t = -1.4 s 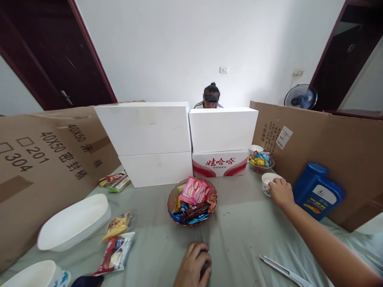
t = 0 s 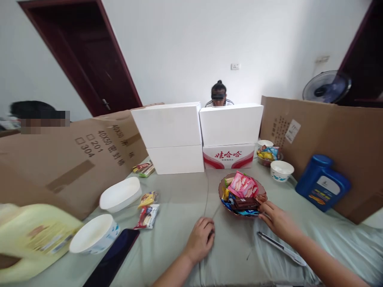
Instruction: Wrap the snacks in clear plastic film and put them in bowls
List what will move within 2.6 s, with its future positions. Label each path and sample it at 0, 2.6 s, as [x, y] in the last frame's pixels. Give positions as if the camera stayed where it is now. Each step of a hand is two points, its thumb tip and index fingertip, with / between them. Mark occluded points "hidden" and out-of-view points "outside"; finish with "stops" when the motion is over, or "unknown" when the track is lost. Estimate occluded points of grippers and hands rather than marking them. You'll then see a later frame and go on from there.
reddish bowl of assorted snacks: [242, 195] [235, 172]
white rounded square dish: [120, 195] [207, 190]
left hand: [211, 235]/[215, 234] [211, 209]/[209, 197]

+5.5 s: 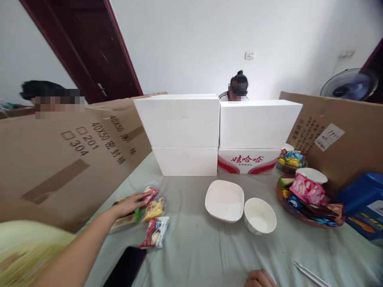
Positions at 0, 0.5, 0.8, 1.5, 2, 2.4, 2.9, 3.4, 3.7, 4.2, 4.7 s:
white utility knife: [311, 275] [311, 275] [311, 275] outside [300, 268] [306, 269] stops
red and white snack packet: [155, 232] [155, 232] [167, 231] outside [249, 276] [241, 276] [235, 268] [232, 267] [238, 268] [224, 225] [232, 208]
clear plastic film sheet: [157, 232] [157, 232] [169, 233] [245, 284] [247, 273] [229, 275] [245, 265] [229, 273] [230, 286] [221, 284] [228, 285]
left hand: [154, 199]/[153, 193] [157, 214]/[155, 210] [167, 235]/[162, 228] outside [240, 273]/[239, 277] [216, 273]/[216, 275] [227, 269]/[226, 251] outside [226, 282]/[237, 257] [216, 226]/[217, 219] [238, 279]/[240, 263]

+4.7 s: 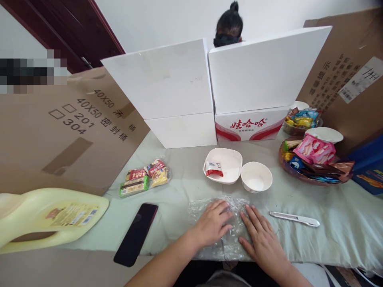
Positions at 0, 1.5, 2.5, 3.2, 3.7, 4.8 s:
white rounded square dish: [223, 166] [223, 166] [214, 156] stops
clear plastic film sheet: [223, 229] [230, 227] [228, 225] [230, 224] [225, 219] [222, 204]
left hand: [230, 225]/[234, 214] [219, 221]/[222, 200] [222, 186]/[222, 174] [189, 256]/[198, 236] [193, 232]/[196, 236] [217, 201]/[219, 194]
right hand: [241, 235]/[240, 213] [241, 211]/[246, 193] [234, 209]/[237, 189] [271, 284]/[262, 240] [269, 247]/[263, 245] [249, 205]/[246, 199]

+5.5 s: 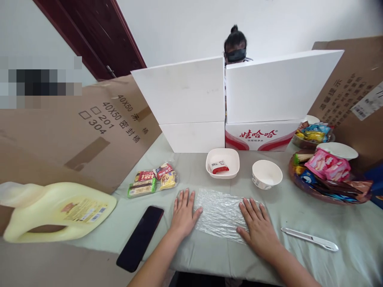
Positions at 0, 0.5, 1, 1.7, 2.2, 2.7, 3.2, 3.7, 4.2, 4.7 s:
clear plastic film sheet: [220, 214] [232, 219] [232, 216] [230, 216] [242, 242] [242, 221] [240, 219] [242, 219] [241, 222] [240, 216]
left hand: [199, 207]/[194, 192] [193, 226]/[202, 227] [201, 202]/[203, 197] [230, 236]/[228, 207] [250, 263]/[249, 245] [241, 270]/[233, 218] [232, 230]/[235, 220] [234, 213]/[238, 213] [234, 219]/[244, 215] [235, 218]/[243, 204]
right hand: [239, 226]/[239, 205] [261, 256]/[255, 246] [264, 219]/[262, 217] [239, 242]/[240, 213] [274, 283]/[263, 271] [247, 210]/[242, 208] [237, 202]/[236, 197] [250, 204]/[247, 199] [250, 251]/[242, 244] [244, 220]/[240, 221]

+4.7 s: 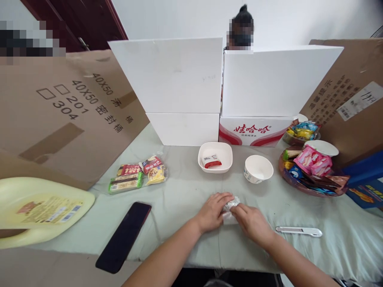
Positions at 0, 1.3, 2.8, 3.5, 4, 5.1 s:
white utility knife: [299, 230] [299, 230] [288, 231] [261, 219] [271, 220] [294, 232]
yellow snack packet: [156, 175] [156, 175] [159, 170] [221, 207] [222, 211] [227, 210]
clear plastic film sheet: [159, 175] [159, 175] [162, 169] [224, 208] stops
left hand: [227, 212]/[235, 199] [212, 202]/[220, 195] [163, 174]/[161, 165] [214, 204]/[215, 194] [231, 228]/[221, 196] [198, 205]/[201, 196]
right hand: [236, 213]/[231, 214] [232, 215]/[228, 216] [285, 227]/[280, 221] [255, 220]/[252, 213] [266, 218]/[266, 214] [250, 211]/[247, 208]

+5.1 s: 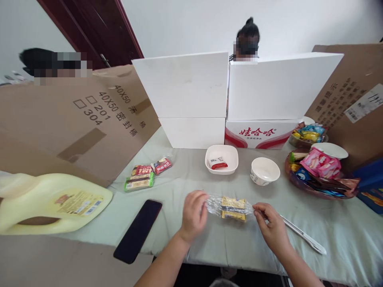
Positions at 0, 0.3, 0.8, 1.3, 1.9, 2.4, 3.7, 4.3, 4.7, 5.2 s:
yellow snack packet: [233, 209] [234, 209] [235, 208] [237, 202] [230, 189] [225, 151] [222, 157] stops
clear plastic film sheet: [229, 207] [231, 208] [232, 217] [230, 224] [224, 222] [225, 218] [226, 226] [231, 226] [235, 225] [232, 223]
left hand: [206, 203]/[209, 195] [216, 212]/[223, 214] [230, 223]/[235, 224] [234, 213]/[238, 196] [229, 192]/[231, 180] [223, 156]/[226, 149] [210, 196]/[209, 188] [222, 216]/[219, 193] [199, 271]/[210, 239] [201, 216]/[201, 222]
right hand: [256, 211]/[254, 208] [264, 213]/[260, 210] [242, 230]/[241, 233] [251, 210]/[243, 202] [243, 212]/[241, 203] [241, 212]/[241, 203] [248, 231]/[247, 218] [240, 215]/[247, 192] [272, 281]/[261, 249] [269, 235]/[264, 229]

